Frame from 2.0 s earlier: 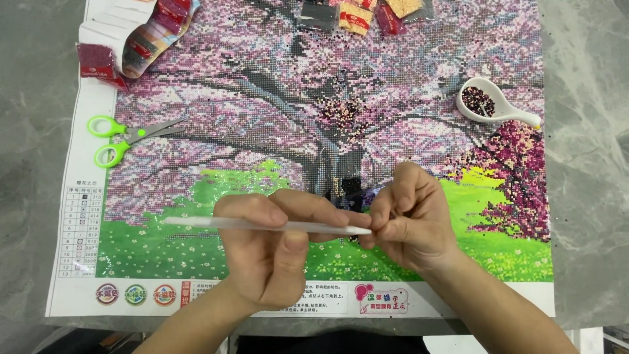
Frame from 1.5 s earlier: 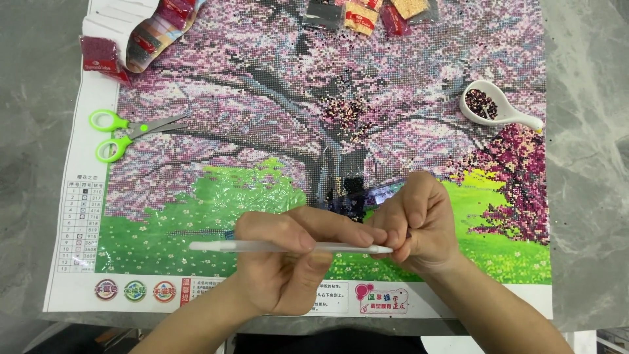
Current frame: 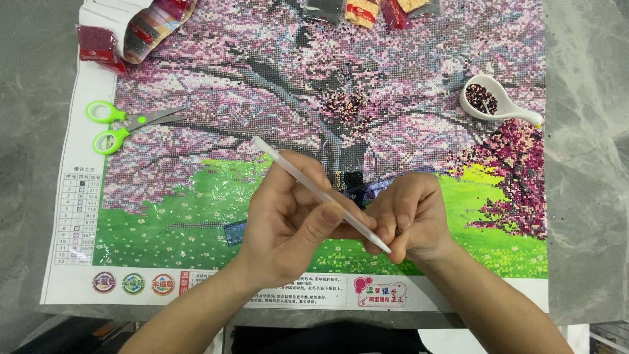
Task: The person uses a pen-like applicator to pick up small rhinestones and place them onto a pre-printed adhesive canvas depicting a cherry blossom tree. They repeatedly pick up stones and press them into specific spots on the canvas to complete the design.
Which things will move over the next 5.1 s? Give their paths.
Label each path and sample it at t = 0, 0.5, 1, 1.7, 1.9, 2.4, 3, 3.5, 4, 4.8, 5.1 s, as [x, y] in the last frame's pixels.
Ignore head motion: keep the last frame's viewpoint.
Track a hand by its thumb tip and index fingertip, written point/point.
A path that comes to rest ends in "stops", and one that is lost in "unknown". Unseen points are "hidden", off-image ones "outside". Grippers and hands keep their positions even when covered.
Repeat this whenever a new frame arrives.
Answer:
white translucent applicator pen: [322, 195] [327, 197] [337, 199] [345, 177] [361, 170] [386, 189] [403, 182] [385, 169] [398, 187] [398, 191] [403, 192]
left hand: [336, 212]/[326, 190] [342, 214]/[332, 193] [347, 213]/[343, 194] [355, 187]/[348, 174] [374, 182]/[366, 171] [404, 199]/[398, 186] [424, 193]/[415, 180] [404, 179]/[395, 169] [414, 195]/[409, 183] [413, 197]/[409, 187] [416, 197]/[413, 188]
right hand: [401, 263]/[401, 225] [400, 263]/[400, 227] [398, 266]/[392, 229] [422, 179]/[423, 177] [423, 188]/[426, 190] [434, 180]/[436, 176] [475, 156]/[451, 153] [472, 163]/[448, 157] [460, 169]/[442, 161] stops

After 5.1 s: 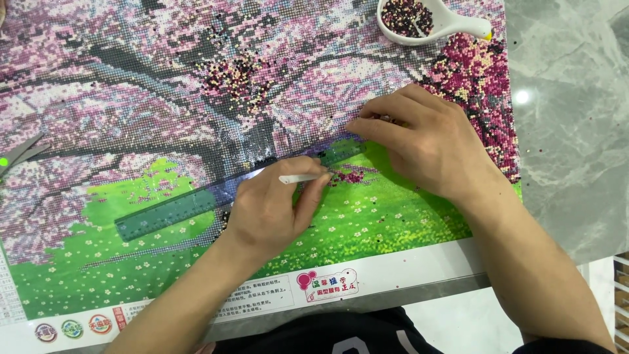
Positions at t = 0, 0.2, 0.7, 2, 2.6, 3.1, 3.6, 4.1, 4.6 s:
white translucent applicator pen: [305, 178] [291, 172] [191, 171] [227, 201] [236, 200] [236, 212] [246, 170] [265, 173] [250, 194]
left hand: [325, 178]/[315, 170] [314, 175]/[305, 160] [233, 170]/[215, 164] [256, 212]/[245, 198] [264, 209]/[251, 199] [269, 220]/[254, 204] [263, 182]/[256, 168] [294, 182]/[283, 169] [274, 201]/[266, 189]
right hand: [378, 125]/[352, 125] [357, 152]/[347, 151] [350, 155]/[326, 163] [325, 223]/[315, 162] [329, 224]/[320, 160] [326, 225]/[316, 162] [340, 197]/[334, 141] [356, 131]/[341, 108] [327, 220]/[304, 172]

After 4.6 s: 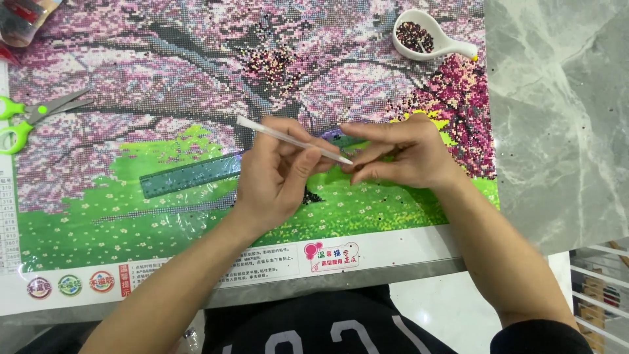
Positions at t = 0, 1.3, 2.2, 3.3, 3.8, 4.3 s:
white translucent applicator pen: [295, 142] [306, 145] [203, 78] [188, 79] [191, 80] [209, 93]
blue transparent ruler: [258, 159] [258, 159] [256, 155] [240, 155] stops
left hand: [315, 148]/[308, 140] [309, 155]/[314, 138] [213, 82]/[210, 73] [203, 84]/[200, 73] [209, 84]/[206, 73] [233, 94]/[232, 86]
right hand: [349, 180]/[339, 130] [377, 204]/[373, 172] [330, 131]/[345, 119] [330, 78]/[339, 87] [318, 88]/[332, 92] [310, 100]/[325, 104]

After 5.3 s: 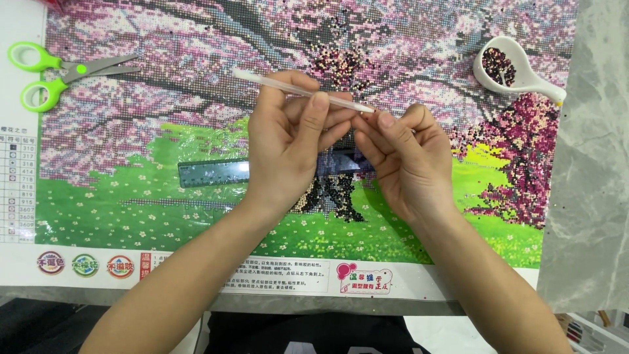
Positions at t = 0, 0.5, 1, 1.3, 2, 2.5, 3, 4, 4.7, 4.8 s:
white translucent applicator pen: [303, 91] [322, 106] [329, 135] [333, 148] [370, 167] [380, 180] [384, 181] [385, 175] stops
blue transparent ruler: [299, 166] [299, 166] [299, 166] [299, 166] [320, 164] [326, 164] stops
left hand: [327, 99]/[321, 91] [329, 116]/[328, 103] [343, 150]/[342, 135] [356, 169]/[352, 153] [384, 178]/[389, 168] [395, 186]/[402, 176] [402, 185]/[404, 177] stops
right hand: [382, 118]/[399, 130] [393, 111]/[415, 113] [369, 123]/[394, 126] [392, 110]/[412, 113] [427, 144]/[427, 137] [422, 144]/[429, 138] [421, 145]/[431, 137] [416, 147]/[426, 138] stops

